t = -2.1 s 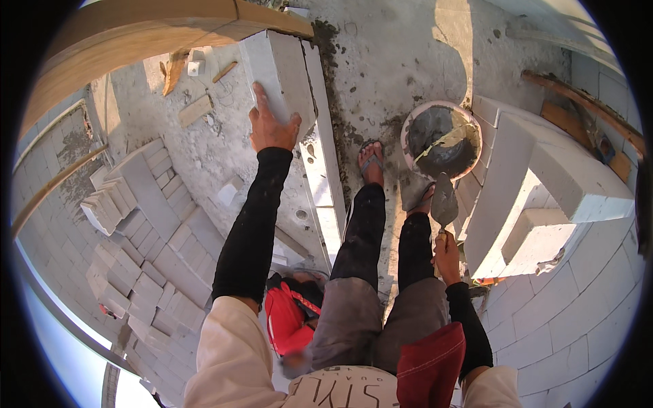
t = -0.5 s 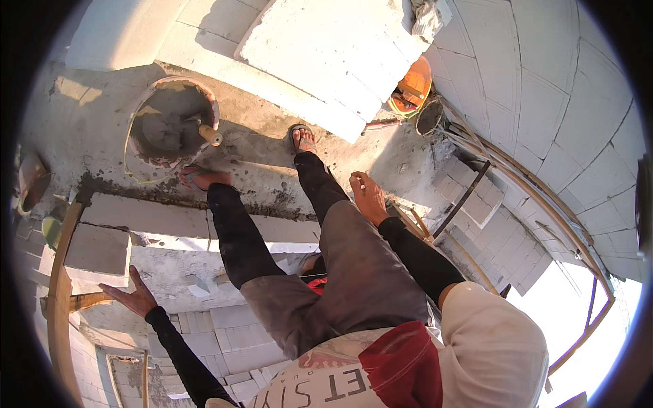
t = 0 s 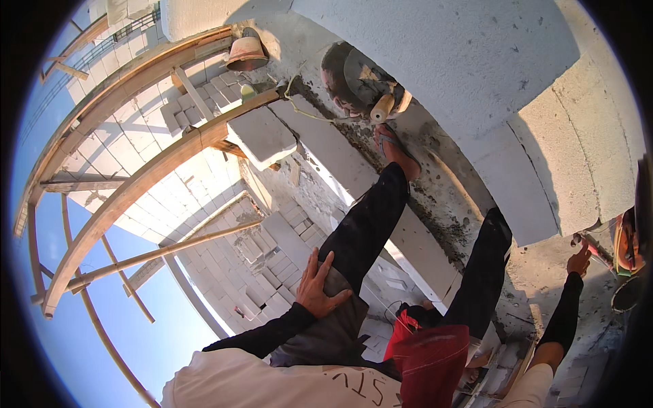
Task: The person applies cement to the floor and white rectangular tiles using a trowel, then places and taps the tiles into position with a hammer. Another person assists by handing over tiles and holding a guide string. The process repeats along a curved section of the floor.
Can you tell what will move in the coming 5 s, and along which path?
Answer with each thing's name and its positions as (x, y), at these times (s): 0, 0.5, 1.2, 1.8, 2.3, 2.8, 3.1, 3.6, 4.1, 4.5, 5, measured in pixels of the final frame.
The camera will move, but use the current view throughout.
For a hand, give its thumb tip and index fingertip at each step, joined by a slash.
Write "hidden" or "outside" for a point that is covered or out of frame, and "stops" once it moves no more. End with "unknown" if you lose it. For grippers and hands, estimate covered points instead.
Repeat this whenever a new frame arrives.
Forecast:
hammer with red and black handle: (592, 250) (570, 263) (284, 204) (261, 161) (258, 165) (273, 183) (243, 125) (245, 117) (239, 136) (266, 167) (262, 167)
left hand: (351, 293)/(331, 251) (352, 292)/(332, 255) (280, 156)/(264, 159) (270, 144)/(256, 141) stops
right hand: (580, 256)/(589, 241) (568, 266)/(574, 263) (364, 228)/(375, 210) (294, 144)/(293, 136) (294, 150)/(291, 143) (295, 186)/(307, 173) (238, 153)/(250, 144) (249, 129)/(253, 120) (252, 136)/(256, 125) (311, 168)/(310, 151) (307, 159)/(303, 148)

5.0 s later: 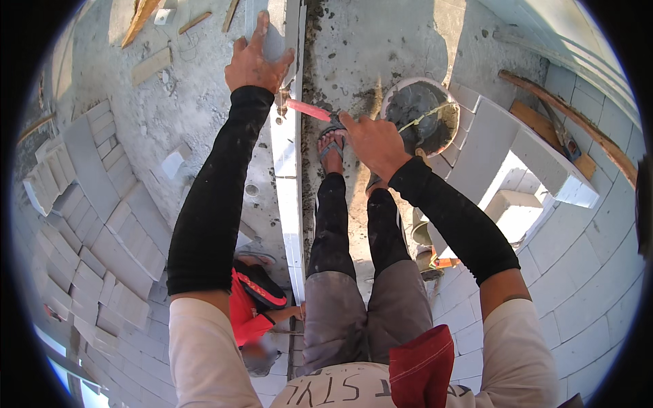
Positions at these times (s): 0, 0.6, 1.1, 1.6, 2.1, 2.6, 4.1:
hammer with red and black handle: (316, 112) (385, 212) (382, 201) (322, 109) (316, 107) (313, 105) (307, 28)
left hand: (289, 53)/(265, 16) (264, 62)/(228, 44) (264, 102)/(231, 78) (289, 79)/(244, 36) (288, 80)/(245, 34) (291, 80)/(245, 34) (281, 77)/(257, 40)
right hand: (346, 136)/(346, 117) (393, 239)/(399, 225) (390, 230)/(395, 221) (320, 126)/(310, 139) (316, 127)/(304, 139) (316, 125)/(303, 137) (321, 55)/(311, 71)

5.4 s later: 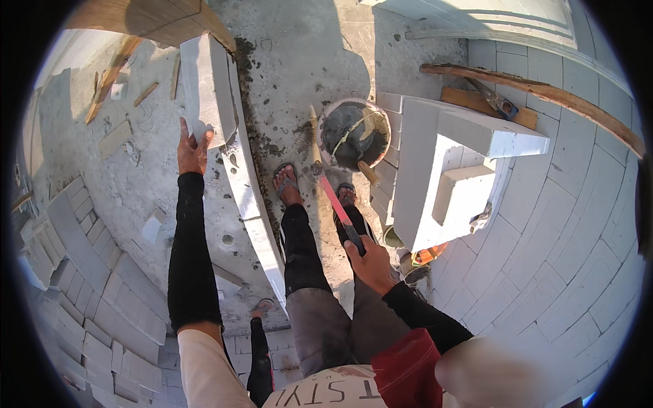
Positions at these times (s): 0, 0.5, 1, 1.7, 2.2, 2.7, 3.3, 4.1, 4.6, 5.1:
steel trowel with wooden handle: (360, 163) (360, 163) (360, 163) (360, 163) (366, 156) (362, 169) (363, 181) (249, 192) (246, 151) (264, 214)
hammer with red and black handle: (338, 207) (437, 231) (423, 222) stops
left hand: (201, 137)/(178, 122) (285, 260)/(284, 255) (332, 312)/(314, 294) (357, 313)/(334, 301) (358, 306)/(334, 298) (354, 307)/(332, 298) (350, 310)/(328, 298) (343, 309)/(322, 301) stops
right hand: (349, 243)/(356, 241) (433, 258)/(438, 254) (428, 236)/(437, 226) (365, 180)/(375, 169) (381, 166)/(389, 160) (367, 182)/(379, 179) (384, 209)/(383, 218) (269, 228)/(276, 226) (278, 164)/(287, 157) (294, 216)/(302, 214)

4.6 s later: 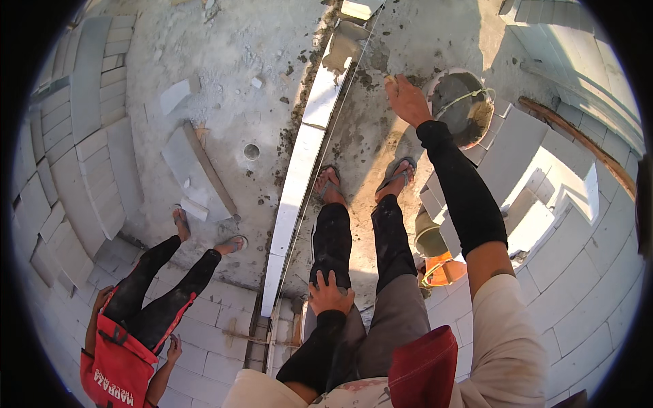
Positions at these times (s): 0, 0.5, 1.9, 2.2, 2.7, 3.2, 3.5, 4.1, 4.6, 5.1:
steel trowel with wooden handle: (357, 53) (331, 131) (324, 121) (323, 139) (336, 182) (459, 134) (439, 129) (391, 177) (311, 166) (332, 189)
left hand: (350, 293)/(331, 272) (350, 293)/(331, 274) (348, 290)/(330, 273) (345, 285)/(328, 269) (348, 292)/(331, 275) (348, 292)/(333, 274) (349, 294)/(332, 276) (352, 296)/(337, 280) (357, 298)/(340, 285) (351, 302)/(337, 290)
right hand: (385, 84)/(394, 86) (366, 150)/(370, 157) (352, 143)/(348, 154) (348, 162)/(347, 172) (352, 208)/(360, 203) (461, 146)/(468, 148) (448, 149)/(448, 157) (408, 216)/(409, 211) (353, 154)/(340, 147) (363, 208)/(369, 194)

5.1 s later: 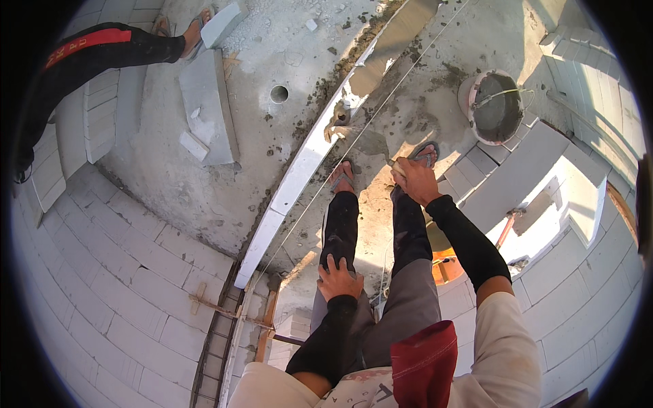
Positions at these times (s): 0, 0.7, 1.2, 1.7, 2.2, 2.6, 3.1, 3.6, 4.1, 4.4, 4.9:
steel trowel with wooden handle: (369, 144) (333, 160) (417, 49) (369, 129) (402, 61) (326, 178) (452, 67) (535, 87) (504, 132) (490, 128) (496, 70)
right hand: (396, 172)/(404, 160) (354, 180)/(362, 172) (426, 76)/(436, 79) (385, 154)/(393, 148) (408, 85)/(408, 101) (337, 198)/(344, 192) (448, 105)/(458, 99) (524, 124)/(531, 120) (509, 141)/(510, 136) (504, 155)/(505, 148) (495, 114)/(497, 107)

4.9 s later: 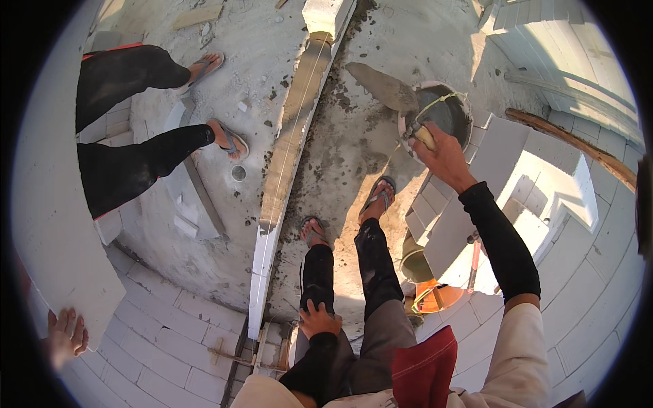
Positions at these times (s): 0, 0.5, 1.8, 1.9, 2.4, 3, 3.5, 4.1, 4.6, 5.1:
steel trowel with wooden handle: (395, 97) (384, 53) (474, 173) (465, 184) (444, 170) stops
hammer with red and black handle: (475, 261) (475, 261) (475, 261) (475, 261) (475, 261) (469, 260) (347, 149) (342, 191) (298, 249) (338, 184)
left hand: (337, 317)/(321, 305) (343, 320)/(327, 308) (324, 315)/(312, 300) (321, 314)/(309, 299) (309, 309)/(297, 294) (272, 193)/(243, 164) (280, 190)/(239, 156) (280, 192)/(241, 156) (282, 189)/(243, 153) (282, 189)/(247, 150)
right hand: (414, 144)/(421, 132) (405, 94)/(410, 89) (461, 209)/(464, 207) (460, 223)/(466, 215) (424, 172)/(438, 163) (460, 282)/(465, 282) (335, 162)/(329, 171) (337, 213)/(336, 220) (293, 260)/(289, 269) (326, 202)/(321, 210)

